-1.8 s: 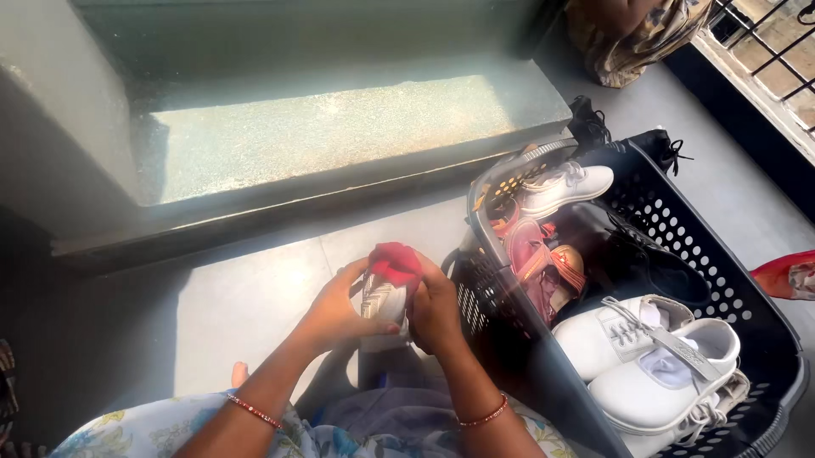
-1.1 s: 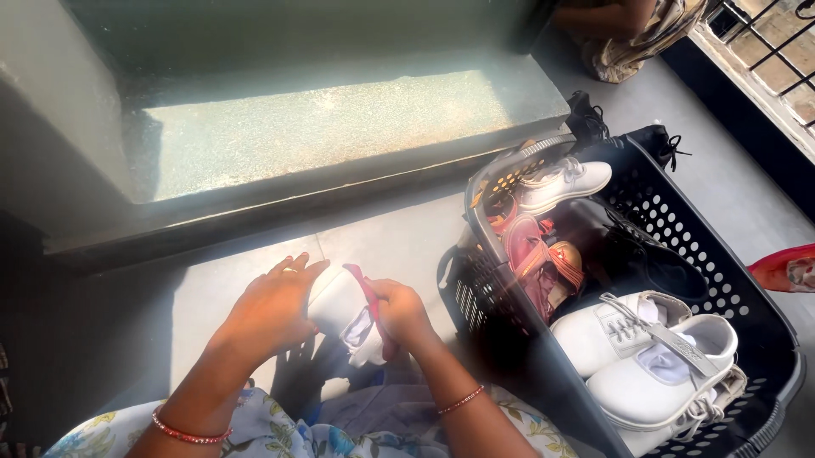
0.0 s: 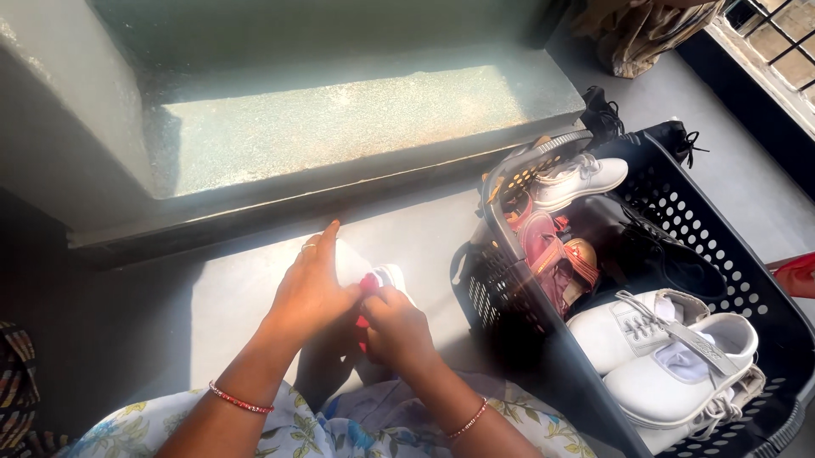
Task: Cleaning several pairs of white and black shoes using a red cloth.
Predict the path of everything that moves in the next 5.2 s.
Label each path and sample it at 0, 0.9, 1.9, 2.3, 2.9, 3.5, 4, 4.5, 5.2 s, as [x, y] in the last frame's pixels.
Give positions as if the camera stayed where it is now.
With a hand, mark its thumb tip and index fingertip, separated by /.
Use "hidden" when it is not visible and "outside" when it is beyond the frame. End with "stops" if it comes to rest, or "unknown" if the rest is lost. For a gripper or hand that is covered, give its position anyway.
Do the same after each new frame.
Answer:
white strap shoe: [364, 274] [356, 271] [379, 309] [362, 301] [387, 315] [369, 295] [345, 272] [327, 259] [335, 248]
red cloth: [367, 298] [379, 341] [402, 278] [382, 268] [397, 262] [404, 303] [387, 314] [364, 296] [362, 293]
left hand: [369, 281]/[330, 220] [360, 274]/[320, 218] [338, 305]/[384, 244] [356, 293]/[370, 242] [368, 283]/[398, 249] [359, 274]/[351, 240] [329, 244]/[325, 220] [304, 238]/[290, 211] [326, 241]/[300, 206]
right hand: [367, 319]/[369, 310] [377, 308]/[380, 303] [406, 291]/[390, 268] [377, 309]/[367, 283] [406, 275]/[397, 258] [403, 286]/[393, 271] [397, 298]/[380, 284] [382, 305]/[361, 265] [363, 311]/[348, 290]

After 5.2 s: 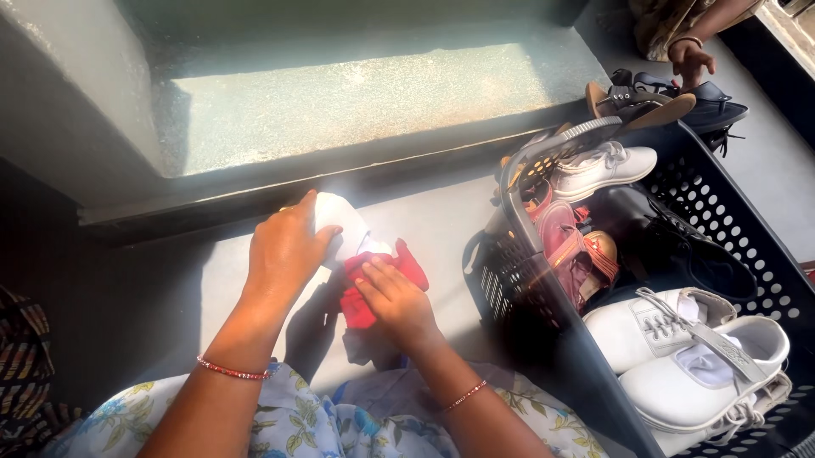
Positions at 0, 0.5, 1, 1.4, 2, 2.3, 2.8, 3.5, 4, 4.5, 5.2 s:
white strap shoe: [349, 237] [355, 243] [362, 243] [364, 236] [357, 238] [358, 245] [352, 248] [375, 279] [367, 288] [375, 288] [375, 307]
red cloth: [376, 282] [383, 286] [359, 291] [353, 287] [374, 296] [409, 317] [379, 253] [408, 332] [368, 267] [415, 249] [402, 254]
left hand: [340, 229]/[313, 193] [343, 229]/[308, 191] [343, 227]/[311, 189] [351, 224]/[322, 195] [333, 227]/[304, 190] [325, 230]/[303, 190] [319, 228]/[323, 183] [365, 295]/[354, 271] [357, 286]/[356, 277] [364, 281]/[366, 281] [362, 294]/[360, 288]
right hand: [376, 301]/[361, 279] [358, 327]/[365, 311] [364, 311]/[354, 290] [370, 300]/[358, 261] [377, 323]/[375, 310] [421, 299]/[410, 294] [385, 290]/[379, 234] [389, 304]/[404, 299] [385, 299]/[371, 269] [433, 268]/[431, 243] [417, 271]/[408, 247]

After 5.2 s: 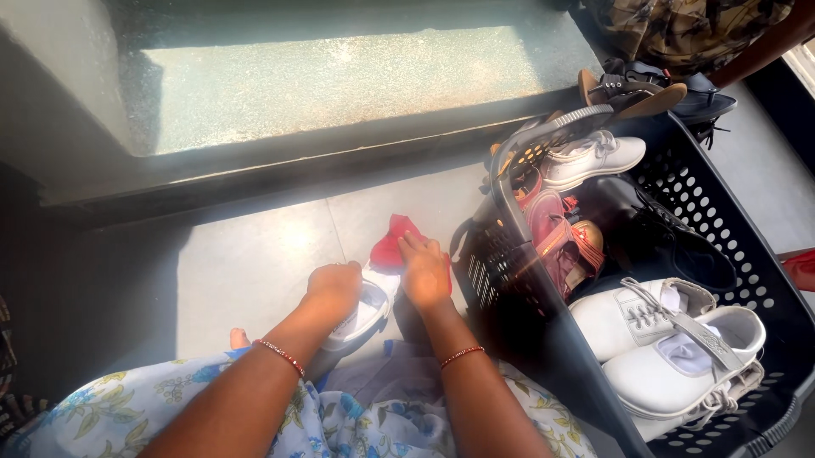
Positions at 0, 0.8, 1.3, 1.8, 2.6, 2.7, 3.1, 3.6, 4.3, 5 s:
white strap shoe: [365, 298] [368, 267] [370, 237] [371, 258] [378, 254] [377, 254] [376, 257] [374, 272] [368, 237] [379, 261]
red cloth: [395, 244] [392, 258] [400, 254] [393, 251] [351, 269] [360, 277] [392, 305] [363, 253] [399, 244] [390, 259]
left hand: [352, 284]/[350, 278] [365, 261]/[350, 256] [358, 254]/[350, 220] [358, 363]/[359, 299] [349, 268]/[342, 266] [345, 284]/[340, 266] [367, 300]/[352, 272] [365, 312]/[355, 284] [364, 327]/[359, 287] [357, 309]/[363, 267]
right hand: [409, 263]/[400, 238] [399, 277]/[385, 260] [370, 278]/[359, 253] [400, 267]/[398, 260] [351, 317]/[342, 289] [355, 310]/[353, 303] [418, 316]/[418, 301] [388, 270]/[373, 242] [367, 275]/[359, 261] [406, 267]/[391, 252]

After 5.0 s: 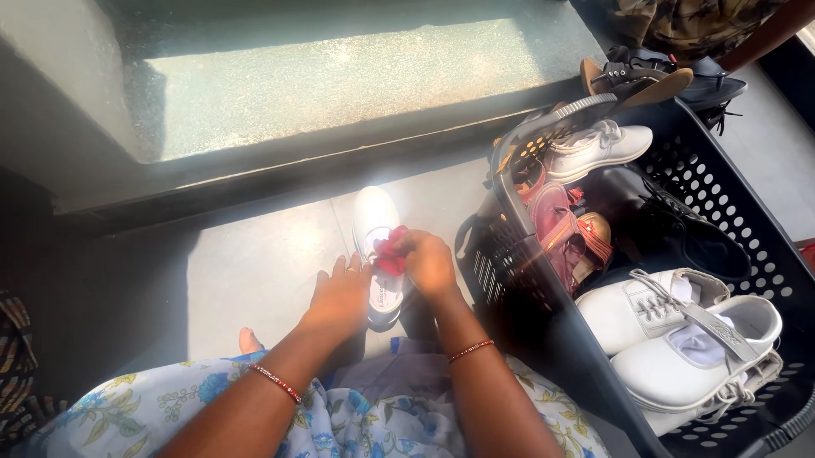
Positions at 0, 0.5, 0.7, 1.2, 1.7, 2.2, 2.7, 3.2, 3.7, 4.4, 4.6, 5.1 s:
white strap shoe: [379, 254] [381, 233] [381, 253] [380, 234] [379, 247] [383, 236] [386, 248] [381, 260] [383, 277] [378, 284] [351, 303] [373, 287]
red cloth: [391, 252] [372, 238] [402, 246] [376, 239] [386, 235] [371, 248] [381, 253] [390, 258] [386, 244] [400, 248] [404, 250] [414, 252]
left hand: [360, 303]/[365, 261] [365, 316]/[366, 270] [365, 315]/[366, 267] [365, 315]/[368, 271] [366, 315]/[369, 269] [347, 299]/[343, 294] [369, 302]/[379, 278] [351, 331]/[352, 326] [366, 292]/[364, 278] [371, 295]/[352, 253] [349, 289]/[344, 276] [352, 293]/[351, 293]
right hand: [407, 260]/[391, 246] [373, 264]/[363, 250] [415, 255]/[405, 242] [383, 260]/[375, 245] [383, 255]/[380, 244] [362, 286]/[348, 276] [421, 264]/[422, 261] [406, 261]/[385, 249] [399, 253]/[386, 240] [370, 279]/[363, 267] [362, 283]/[351, 271] [421, 260]/[414, 247]

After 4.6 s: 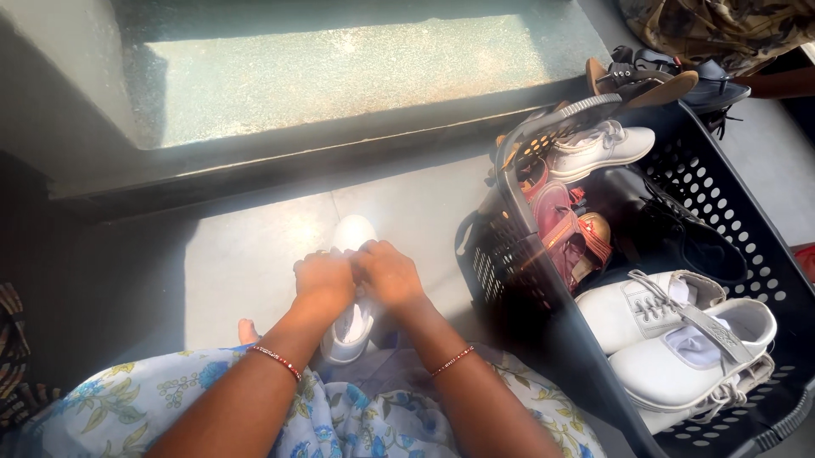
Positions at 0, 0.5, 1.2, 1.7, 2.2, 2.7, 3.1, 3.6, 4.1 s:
white strap shoe: [350, 299] [373, 284] [376, 298] [376, 284] [368, 286] [377, 267] [377, 266] [376, 269] [378, 262]
red cloth: [407, 248] [416, 251] [392, 269] [414, 250] [396, 285] [404, 249] [409, 297] [379, 253] [384, 251]
left hand: [349, 285]/[344, 271] [352, 288]/[350, 288] [359, 294]/[358, 281] [359, 286]/[352, 274] [350, 281]/[349, 274] [363, 263]/[361, 251] [360, 274]/[360, 249] [365, 264]/[371, 251] [359, 261]/[358, 237]
right hand: [363, 279]/[353, 267] [423, 259]/[417, 246] [392, 267]/[393, 265] [417, 247]/[417, 244] [397, 278]/[403, 272] [409, 258]/[403, 247] [410, 287]/[410, 277] [390, 257]/[386, 244] [397, 255]/[394, 246]

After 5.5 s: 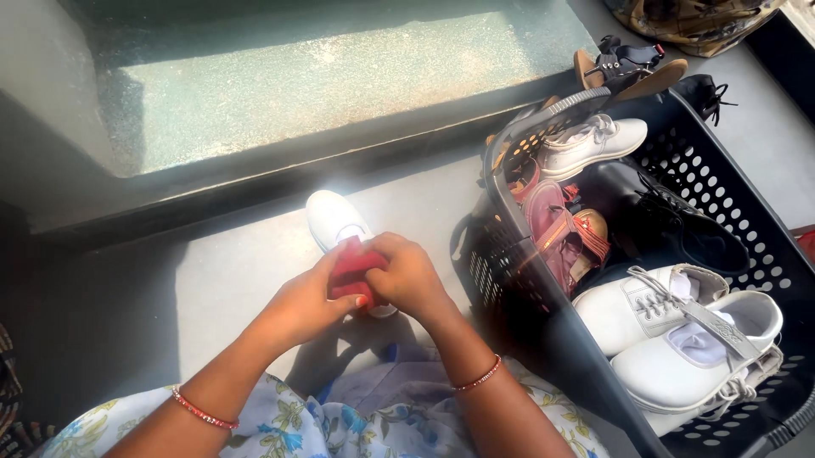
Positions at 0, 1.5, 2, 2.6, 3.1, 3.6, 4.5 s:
white strap shoe: [344, 237] [316, 72] outside outside stops
red cloth: [357, 271] [295, 180] [292, 172] [290, 169] [408, 256] [655, 266] [676, 286]
left hand: [358, 298]/[348, 239] [298, 172]/[283, 152] [283, 168]/[278, 145] [285, 169]/[279, 143] [391, 276]/[404, 250] [450, 342]/[458, 329] [583, 353]/[568, 308]
right hand: [373, 273]/[362, 253] [296, 145]/[350, 110] [288, 29]/outside [311, 85]/[340, 66] [408, 261]/[393, 233] [651, 281]/[668, 266] [678, 294]/[682, 282]

